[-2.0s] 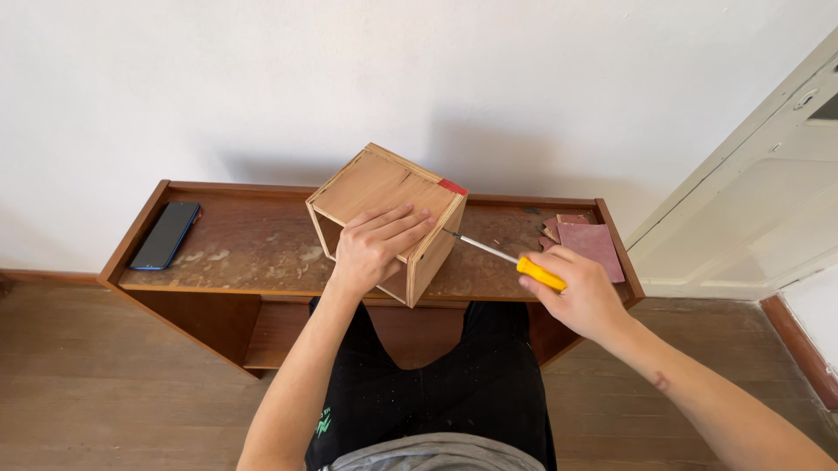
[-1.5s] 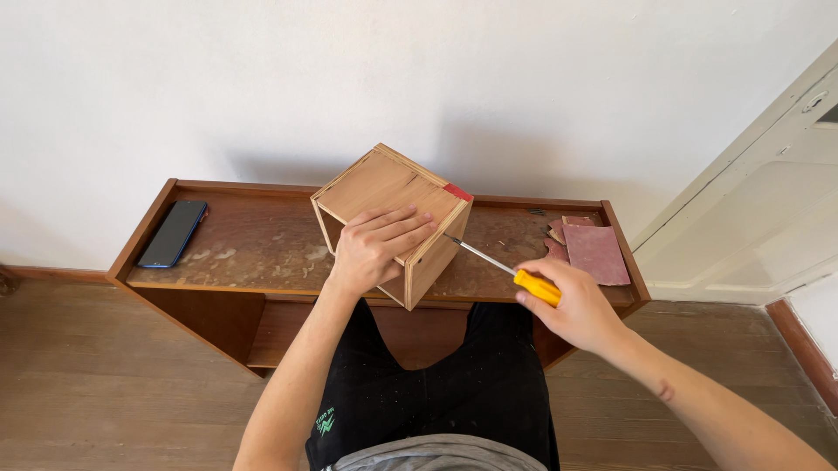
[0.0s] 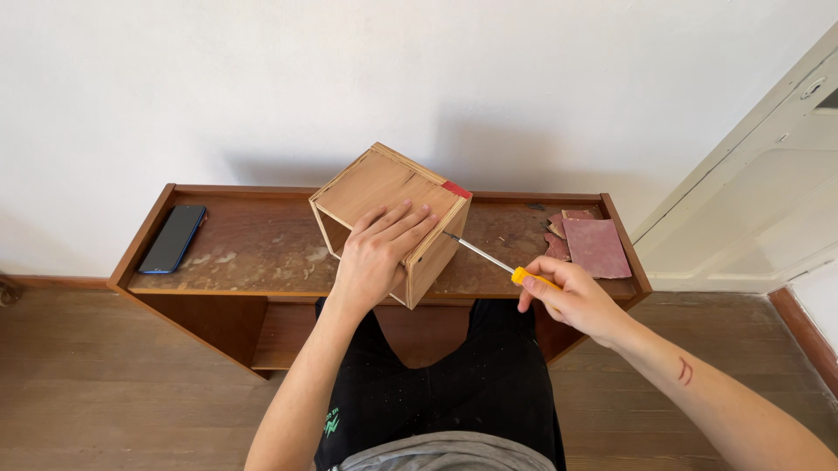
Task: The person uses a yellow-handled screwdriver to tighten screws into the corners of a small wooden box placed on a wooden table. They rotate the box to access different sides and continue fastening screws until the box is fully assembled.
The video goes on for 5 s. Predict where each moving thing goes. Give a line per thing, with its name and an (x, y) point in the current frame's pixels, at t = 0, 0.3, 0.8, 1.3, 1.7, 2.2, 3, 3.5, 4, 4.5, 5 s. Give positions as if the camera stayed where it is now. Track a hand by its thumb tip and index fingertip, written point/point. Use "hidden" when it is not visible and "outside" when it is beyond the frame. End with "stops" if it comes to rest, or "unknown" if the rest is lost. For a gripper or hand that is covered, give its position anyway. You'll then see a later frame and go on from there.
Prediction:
left hand: (405, 244)/(436, 220) (393, 250)/(435, 219) (430, 283)/(438, 223) (426, 267)/(439, 225) stops
right hand: (523, 281)/(518, 289) (527, 286)/(529, 268) (525, 285)/(511, 286) (526, 275)/(511, 293) (526, 280)/(521, 287) (526, 280)/(523, 265) (533, 271)/(523, 265) (527, 277)/(522, 261) (524, 284)/(521, 270) (528, 276)/(529, 257) (521, 283)/(522, 296)

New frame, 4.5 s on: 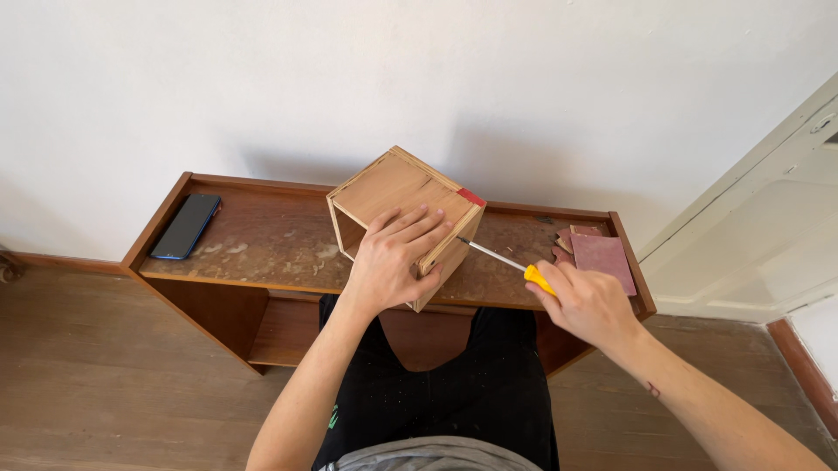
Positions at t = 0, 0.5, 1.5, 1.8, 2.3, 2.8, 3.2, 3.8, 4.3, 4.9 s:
right hand: (537, 285)/(539, 266) (530, 291)/(530, 304) (533, 282)/(523, 291) (536, 288)/(538, 272) (534, 293)/(531, 285) (536, 265)/(533, 291) (534, 278)/(539, 268) (533, 281)/(532, 262) (533, 282)/(536, 272) (531, 283)/(540, 276)

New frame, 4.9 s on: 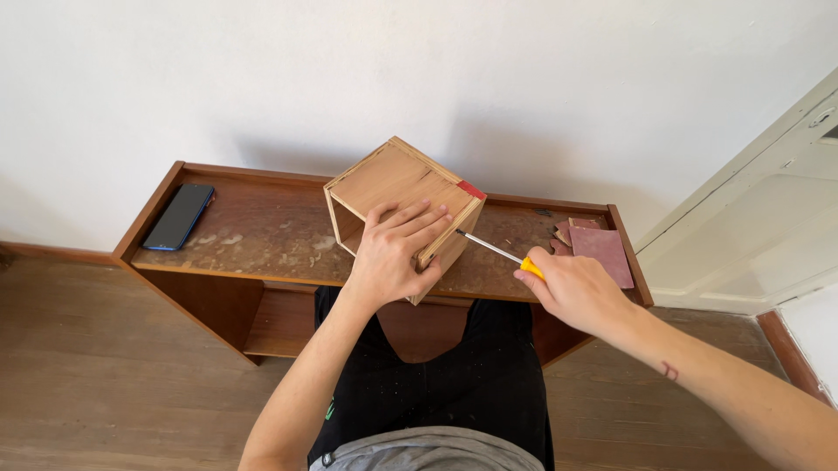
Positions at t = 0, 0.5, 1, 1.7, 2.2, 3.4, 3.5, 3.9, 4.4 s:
right hand: (527, 276)/(537, 269) (532, 289)/(541, 268) (528, 274)/(523, 272) (519, 289)/(526, 297) (522, 268)/(515, 289) (517, 285)/(524, 290) (519, 280)/(531, 279) (517, 276)/(520, 296) (532, 282)/(537, 282)

